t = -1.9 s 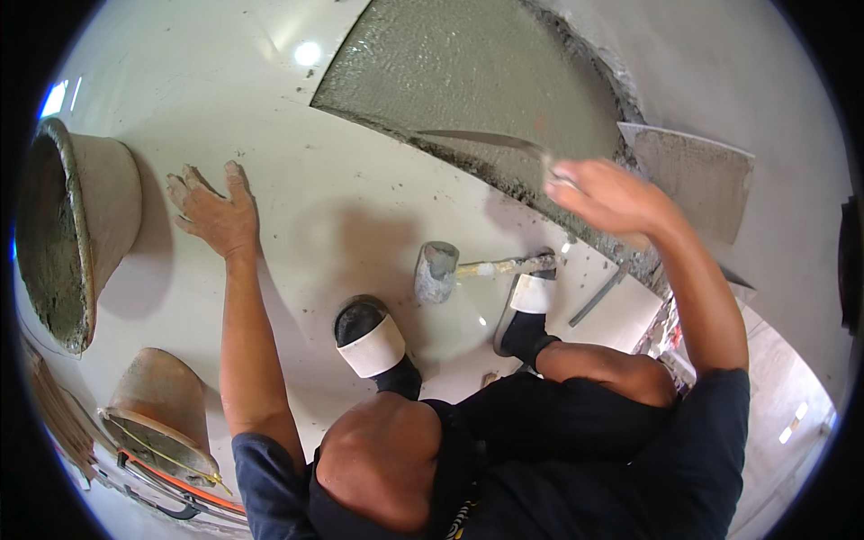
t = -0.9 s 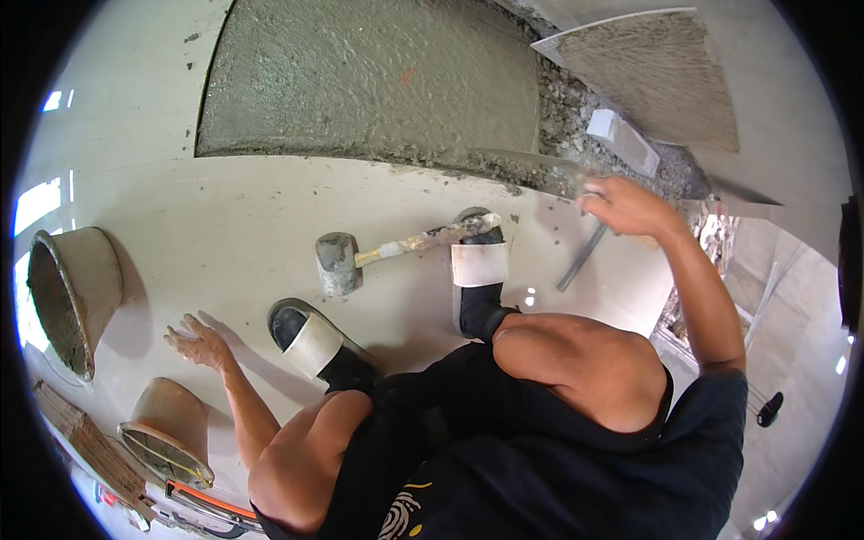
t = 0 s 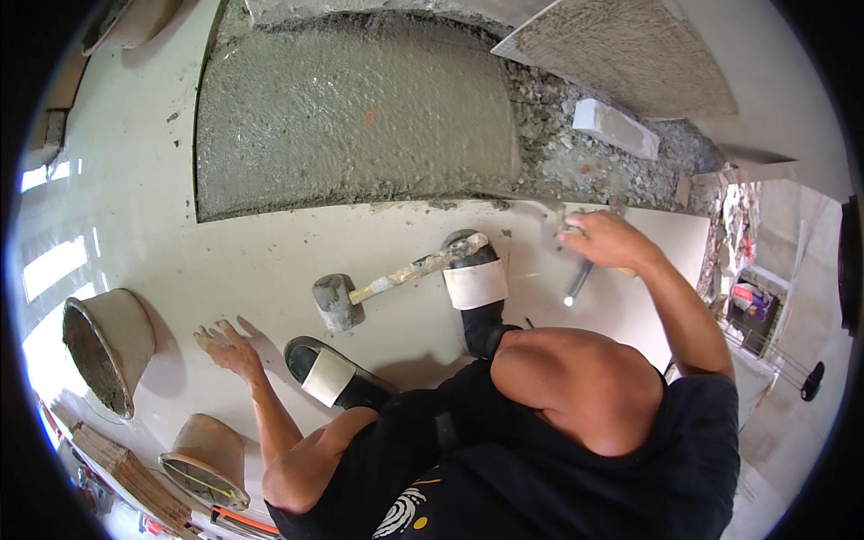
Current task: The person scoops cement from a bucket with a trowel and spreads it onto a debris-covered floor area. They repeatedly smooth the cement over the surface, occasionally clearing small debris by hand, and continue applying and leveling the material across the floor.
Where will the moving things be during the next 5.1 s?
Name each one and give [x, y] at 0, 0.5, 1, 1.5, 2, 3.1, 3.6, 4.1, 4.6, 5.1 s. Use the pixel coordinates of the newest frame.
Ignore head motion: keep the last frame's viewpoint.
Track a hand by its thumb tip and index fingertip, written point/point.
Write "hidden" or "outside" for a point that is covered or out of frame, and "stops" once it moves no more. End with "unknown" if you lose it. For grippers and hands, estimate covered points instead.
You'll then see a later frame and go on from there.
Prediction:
steel trowel with wooden handle: [537, 205] [549, 151] [493, 121] [543, 146] [427, 131] [541, 185] [728, 400] [810, 327] outside outside
left hand: [222, 322]/[195, 330] [227, 336]/[201, 337] [220, 348]/[196, 342] [227, 265]/[215, 236] [393, 297]/[385, 278] [281, 324]/[263, 301] outside outside outside unknown
right hand: [568, 238]/[576, 232] [566, 210]/[577, 197] [502, 181]/[516, 166] [535, 204]/[541, 202] [461, 186]/[470, 178] [585, 252]/[602, 249] [736, 445]/[747, 427] [789, 416]/[788, 398] outside outside

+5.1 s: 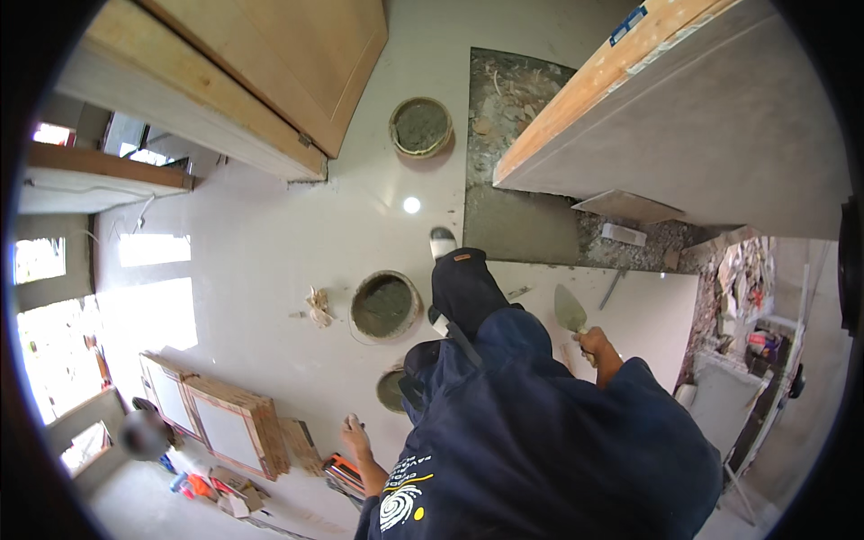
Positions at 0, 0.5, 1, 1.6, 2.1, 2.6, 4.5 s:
steel trowel with wooden handle: [570, 310] [538, 240] [522, 226] [454, 271] [462, 245] [470, 242] [499, 61]
left hand: [348, 415]/[353, 416] [284, 333]/[291, 339] [274, 314]/[278, 322] [275, 128]/[275, 139] [276, 125]/[277, 135] [286, 132]/[282, 140] [624, 12]/[624, 14]
right hand: [574, 338]/[582, 345] [545, 265]/[556, 272] [520, 250]/[527, 260] [430, 292]/[434, 309] [443, 263]/[438, 280] [448, 254]/[444, 271] [491, 39]/[475, 38]

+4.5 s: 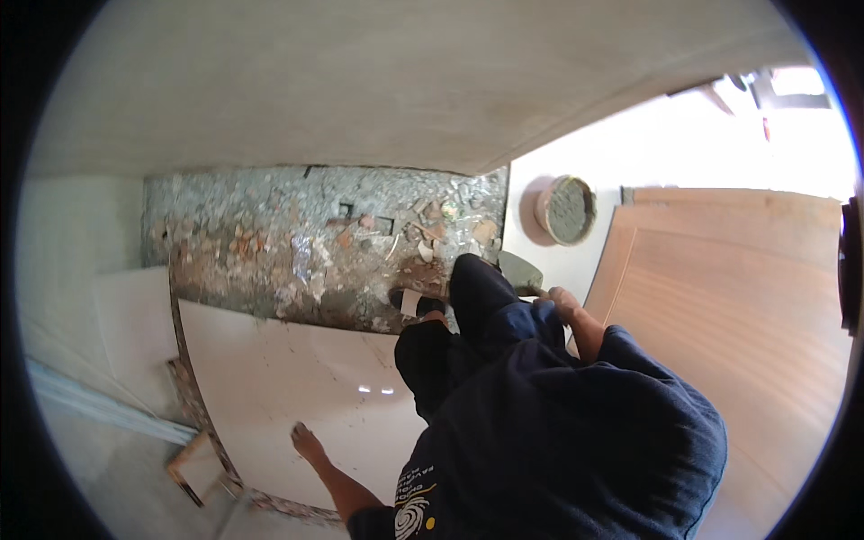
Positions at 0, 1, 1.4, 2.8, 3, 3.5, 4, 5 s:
steel trowel with wooden handle: [520, 273] [565, 219] [560, 224] [493, 188] [497, 183] [584, 219] [562, 223] [519, 239]
left hand: [302, 424]/[299, 423] [532, 222]/[528, 203] [531, 230]/[533, 207] [405, 221]/[410, 203] [409, 216]/[412, 199] [419, 219]/[422, 204] [414, 213]/[415, 200] [430, 196]/[436, 184]
right hand: [537, 299]/[549, 302] [561, 230]/[564, 236] [557, 227]/[556, 236] [491, 215]/[497, 209] [494, 203]/[499, 199] [578, 245]/[587, 248] [561, 226]/[565, 232] [528, 265]/[529, 266]

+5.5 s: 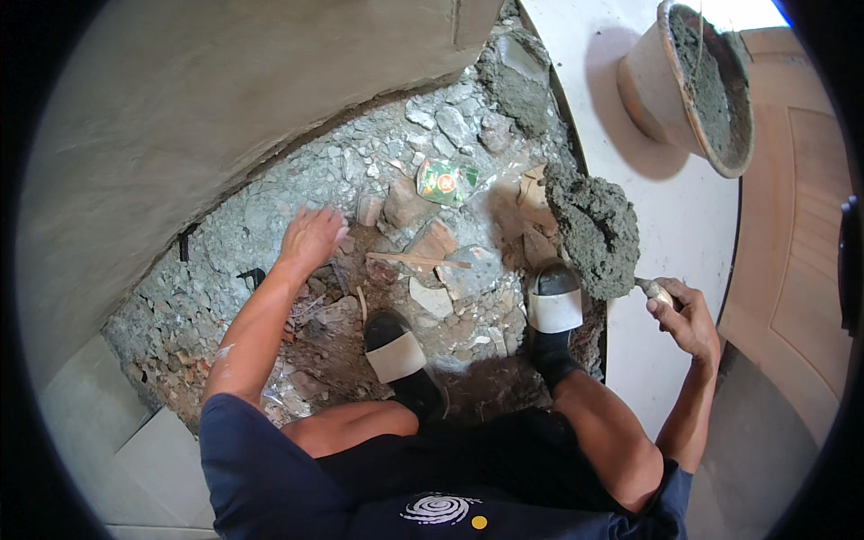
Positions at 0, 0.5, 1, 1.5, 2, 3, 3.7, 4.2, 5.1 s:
steel trowel with wooden handle: [598, 240] [505, 123] [427, 145] [359, 174] [476, 150] [623, 194] [631, 264] [624, 261] [609, 245]
thin wooden stick: [416, 261] [416, 261] [416, 261] [416, 261] [416, 261] [416, 261] [416, 261] [386, 242] hidden
thick black L-shaped scrap: [252, 277] [252, 277] [252, 277] [252, 277] [252, 277] [252, 277] [252, 277] [252, 277] [273, 276]
left hand: [346, 232]/[337, 220] [367, 266]/[357, 256] [396, 303]/[391, 293] [388, 292]/[382, 280] [379, 255]/[367, 240] [226, 365]/[227, 376] [438, 262]/[424, 216] [448, 251]/[436, 220] [262, 292]/[252, 288]
right hand: [651, 302]/[650, 293] [605, 172]/[606, 142] [434, 204]/[454, 214] [378, 227]/[408, 222] [534, 227]/[553, 207] [643, 283]/[655, 269] [624, 343]/[634, 336] [617, 335]/[625, 328] [611, 317]/[618, 315]

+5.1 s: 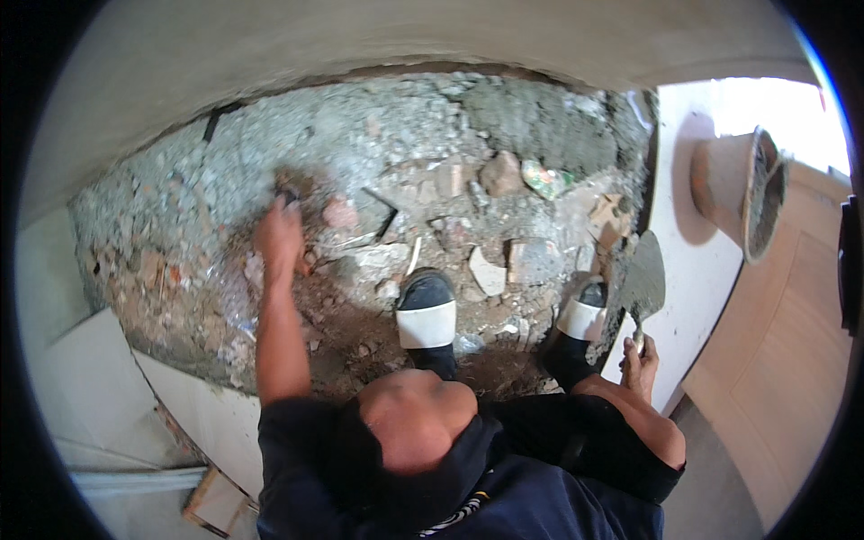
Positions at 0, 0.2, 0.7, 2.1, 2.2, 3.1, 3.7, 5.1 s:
steel trowel with wooden handle: [643, 279] [641, 293] [642, 315] [634, 283] [633, 279] [624, 264] [779, 206] [767, 231]
thick black L-shaped scrap: [288, 197] [191, 248] [179, 239] stops
thin black L-shaped scrap: [391, 212] [391, 212] [391, 212] [391, 212] [391, 212] [208, 222] hidden hidden
brown-grey stone chunk: [501, 174] [501, 174] [498, 165] [190, 207] stops
left hand: [288, 208]/[276, 200] [231, 239]/[204, 235] [500, 196]/[501, 151] [323, 231]/[279, 194] [382, 243]/[343, 193] [216, 231]/[205, 241] [687, 164]/[668, 116] [710, 194]/[679, 169]
right hand: [629, 339]/[630, 340] [625, 349]/[625, 348] [618, 366]/[618, 366] [625, 339]/[624, 344] [626, 335]/[624, 339] [620, 332]/[626, 324] [783, 242]/[784, 241] [778, 284]/[766, 291]

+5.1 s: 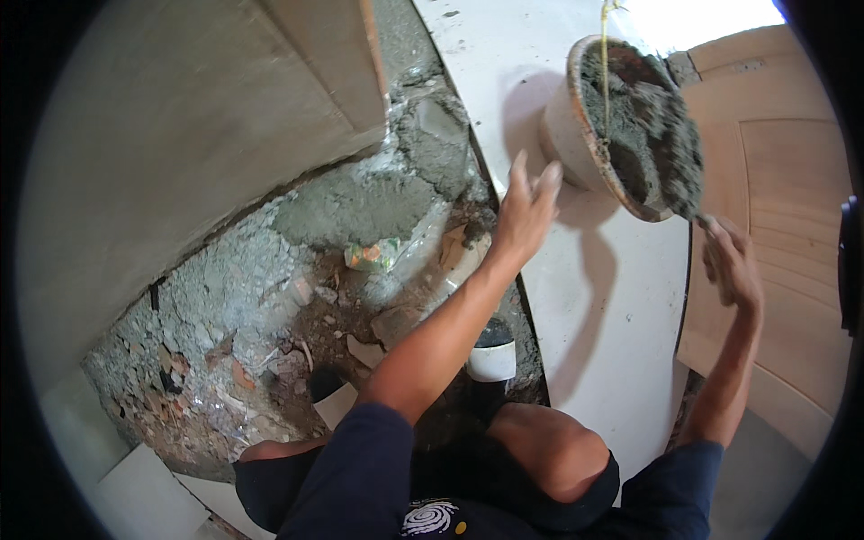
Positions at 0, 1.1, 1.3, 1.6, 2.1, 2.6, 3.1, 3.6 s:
steel trowel with wooden handle: [671, 162] [426, 176] [433, 193] [395, 202] [363, 212] [288, 249] [286, 298] [400, 280]
left hand: [551, 173]/[518, 160] [488, 304]/[479, 293] [469, 288]/[461, 278] [460, 306]/[455, 294] [284, 381]/[281, 364] [338, 379]/[338, 364] [286, 341]/[289, 331] [261, 287]/[266, 277]
right hand: [714, 222]/[704, 238] [463, 216]/[481, 212] [466, 224]/[488, 224] [420, 243]/[436, 243] [384, 257]/[405, 262] [305, 286]/[329, 298] [309, 323]/[340, 318] [477, 332]/[504, 314]

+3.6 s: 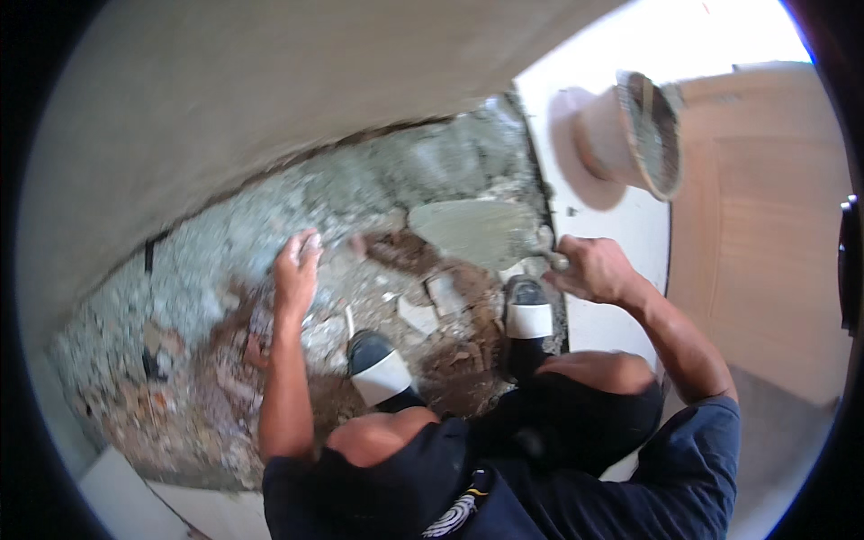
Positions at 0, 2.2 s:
steel trowel with wooden handle: [479, 232] [242, 330]
cement bucket with yellow handle: [630, 136] [235, 387]
left hand: [319, 236]/[318, 229] [191, 422]/[200, 418]
right hand: [554, 273]/[571, 259] [291, 315]/[295, 295]

